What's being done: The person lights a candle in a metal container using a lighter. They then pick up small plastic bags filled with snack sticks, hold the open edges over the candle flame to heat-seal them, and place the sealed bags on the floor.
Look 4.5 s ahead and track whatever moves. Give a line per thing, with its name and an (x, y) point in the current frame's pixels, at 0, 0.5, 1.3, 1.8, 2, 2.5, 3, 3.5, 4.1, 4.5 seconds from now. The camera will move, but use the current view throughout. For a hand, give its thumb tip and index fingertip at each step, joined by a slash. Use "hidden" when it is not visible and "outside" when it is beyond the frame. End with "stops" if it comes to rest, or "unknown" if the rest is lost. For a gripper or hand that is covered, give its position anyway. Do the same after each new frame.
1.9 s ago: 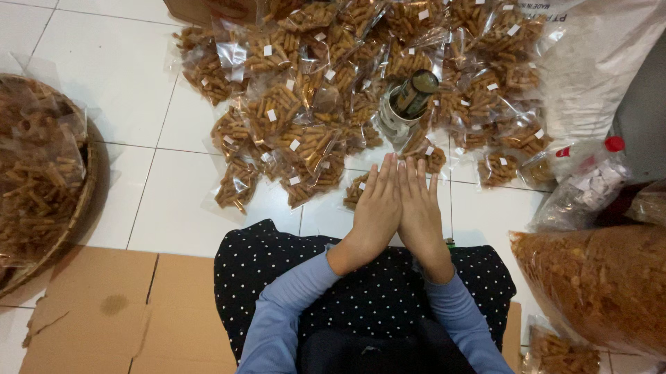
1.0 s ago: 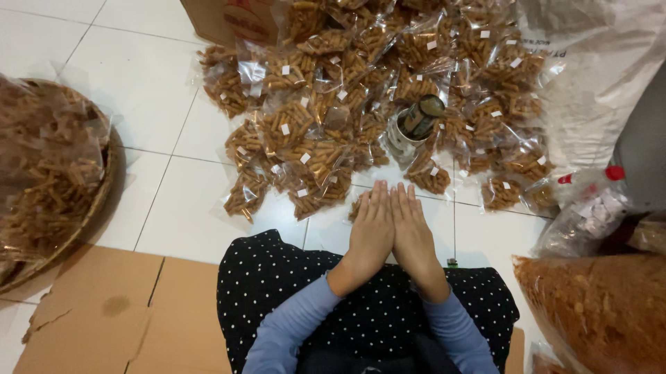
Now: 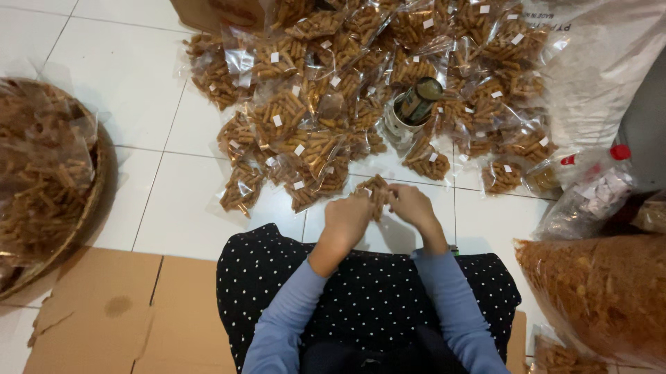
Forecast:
candle lamp in metal can: (410, 110) (408, 110) (419, 173) stops
green lighter: (454, 249) (454, 249) (454, 249) (462, 231) (466, 224) (474, 205) (482, 181) (463, 195) (453, 197) (447, 197)
small bag of snack sticks: (371, 196) (374, 194) (369, 201) (363, 210) (365, 210) (372, 210) (372, 206) (376, 202) (374, 203) (370, 203)
left hand: (368, 207)/(363, 203) (368, 195)/(358, 188) (382, 217)/(375, 193) (372, 215)/(374, 196) (374, 225)/(374, 202) (379, 220)/(382, 200) (390, 212)/(386, 204) stops
right hand: (385, 193)/(384, 191) (399, 141)/(409, 138) (411, 205)/(421, 207) (441, 265)/(453, 257) (441, 248)/(449, 241) (465, 196)/(459, 185) (465, 183)/(459, 183) (464, 188)/(443, 194) (451, 190)/(438, 198) (448, 185)/(435, 202)

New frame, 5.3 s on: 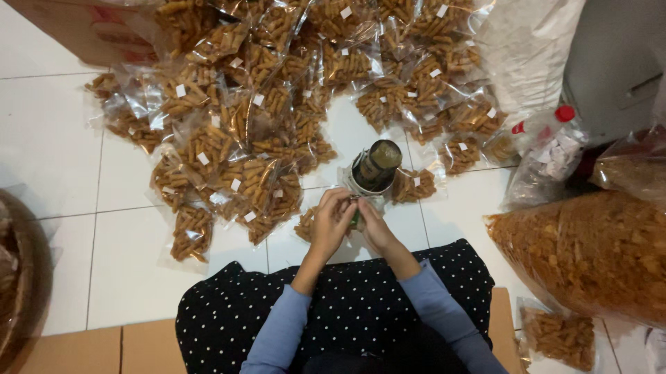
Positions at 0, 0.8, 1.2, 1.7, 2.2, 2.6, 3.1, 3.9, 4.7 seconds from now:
green lighter: (355, 213) (338, 216) (355, 202) (373, 205) (376, 195) (379, 191) stops
left hand: (354, 205)/(351, 194) (323, 199)/(332, 194) (336, 203)/(346, 202) (317, 199)/(309, 194) stops
right hand: (361, 199)/(346, 206) (336, 214)/(335, 221) (340, 203)/(355, 195) (378, 185)/(372, 210) (381, 180)/(375, 200) (385, 175)/(378, 195) stops

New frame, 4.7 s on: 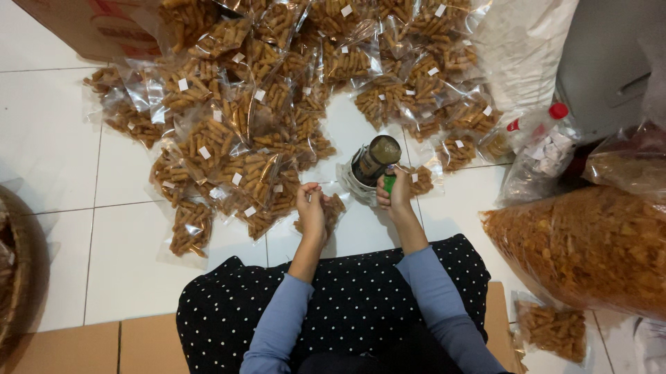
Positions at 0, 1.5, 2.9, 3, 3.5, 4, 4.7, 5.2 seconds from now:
green lighter: (389, 182) (388, 182) (386, 182) (386, 182) (387, 183) (387, 183) (382, 214) (402, 223)
round woven tray of snack bags: (15, 272) (15, 272) (15, 272) (15, 272) (15, 272) (15, 272) (15, 272) outside
left hand: (320, 192)/(317, 185) (326, 190)/(326, 186) (329, 190)/(328, 186) (329, 190)/(328, 186) (329, 190)/(328, 186) (329, 190)/(329, 185) (149, 276)/(127, 263) outside
right hand: (394, 167)/(386, 186) (394, 168)/(384, 186) (392, 167)/(383, 187) (391, 167)/(382, 187) (393, 166)/(384, 187) (394, 169)/(384, 188) (381, 204)/(390, 199) (365, 215)/(374, 211)

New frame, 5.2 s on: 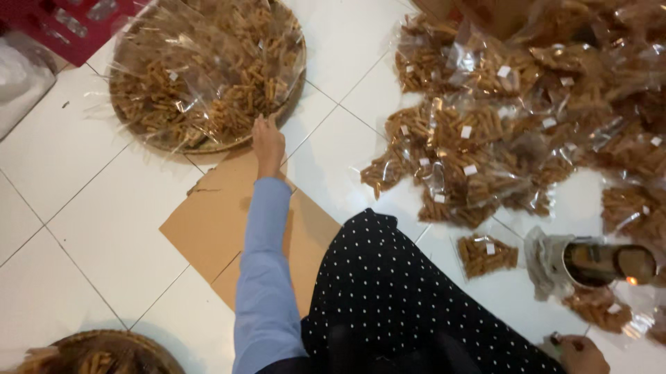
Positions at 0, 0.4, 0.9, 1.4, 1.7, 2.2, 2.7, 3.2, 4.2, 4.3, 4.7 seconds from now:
candle lamp in metal can: (593, 264) (593, 264) (593, 264) (593, 264) (593, 264) (619, 301) (609, 306) (582, 307) (584, 292) stops
small bag of snack sticks: (487, 255) (487, 255) (487, 255) (487, 255) (487, 255) (491, 268) (483, 272) (588, 235) (628, 223) stops
round woven tray of snack bags: (206, 71) (206, 63) (276, 128) (293, 130) (283, 136) stops
left hand: (275, 128)/(269, 110) (283, 124)/(272, 117) (317, 231)/(309, 218) (357, 250)/(358, 244) (477, 270)/(475, 261) (503, 293)/(523, 281) (498, 293)/(496, 268) (628, 228)/(636, 190) (514, 342)/(540, 321) (511, 343)/(539, 322) (502, 311)/(521, 287)
right hand: (553, 319)/(562, 324) (535, 299)/(544, 305) (555, 307)/(562, 309) (611, 299)/(608, 301) (644, 297)/(632, 281) (638, 291)/(623, 284) (633, 293)/(616, 288) (605, 310)/(592, 299) (554, 305)/(563, 277) (573, 299)/(596, 281) (532, 315)/(566, 298)

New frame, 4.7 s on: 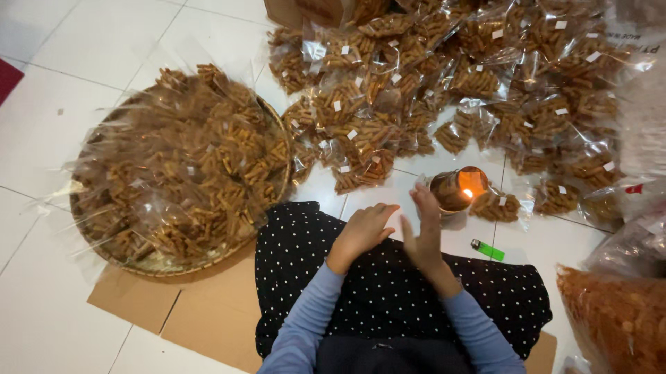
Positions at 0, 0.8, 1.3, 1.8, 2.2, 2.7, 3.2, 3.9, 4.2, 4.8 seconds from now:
small bag of snack sticks: hidden hidden hidden (273, 189) (406, 244) (423, 249) (425, 259) (434, 259) (435, 266) (430, 261)
left hand: (394, 231)/(397, 206) (383, 212)/(387, 199) (319, 176)/(306, 158) (310, 178)/(309, 169) (405, 229)/(398, 188) (426, 230)/(427, 229) (424, 213)/(433, 230) (427, 226)/(426, 232) (429, 241)/(426, 239) (423, 230)/(438, 222)
right hand: (405, 219)/(418, 196) (393, 228)/(399, 209) (392, 226)/(392, 211) (393, 230)/(402, 202) (405, 254)/(407, 223) (450, 241)/(454, 230) (471, 247)/(459, 257) (473, 251)/(473, 265) (483, 251)/(474, 264) (446, 244)/(456, 230)

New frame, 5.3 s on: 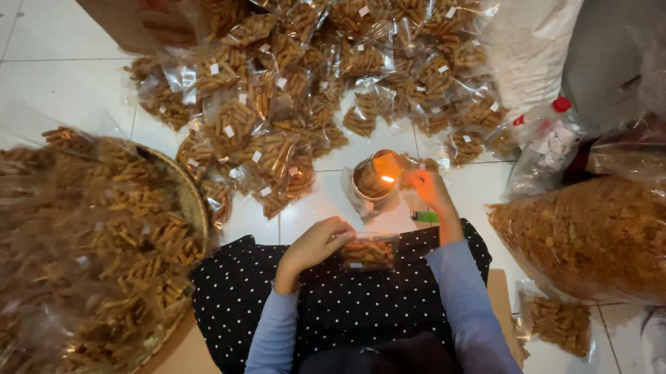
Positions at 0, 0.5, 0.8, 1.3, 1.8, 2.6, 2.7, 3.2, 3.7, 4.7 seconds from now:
candle lamp in metal can: (375, 180) (366, 194) (359, 198) (363, 192) stops
small bag of snack sticks: (367, 252) (369, 250) (370, 250) (373, 249) (352, 267) (356, 247) (356, 245) (357, 244) (363, 245) (378, 246)
left hand: (352, 235)/(350, 236) (353, 240)/(355, 236) (354, 241)/(357, 236) (357, 236)/(361, 230) (348, 224)/(331, 235) (359, 212)/(354, 213) (358, 211)/(353, 212) (354, 209)/(350, 209) (358, 209)/(352, 209) (366, 211)/(361, 209)
right hand: (410, 174)/(406, 173) (381, 169)/(380, 173) (381, 174)/(375, 174) (375, 236)/(372, 231) (365, 237)/(365, 246) (375, 215)/(371, 216) (376, 214)/(372, 215) (375, 211)/(375, 215) (381, 215)/(382, 219) (401, 228)/(405, 231)

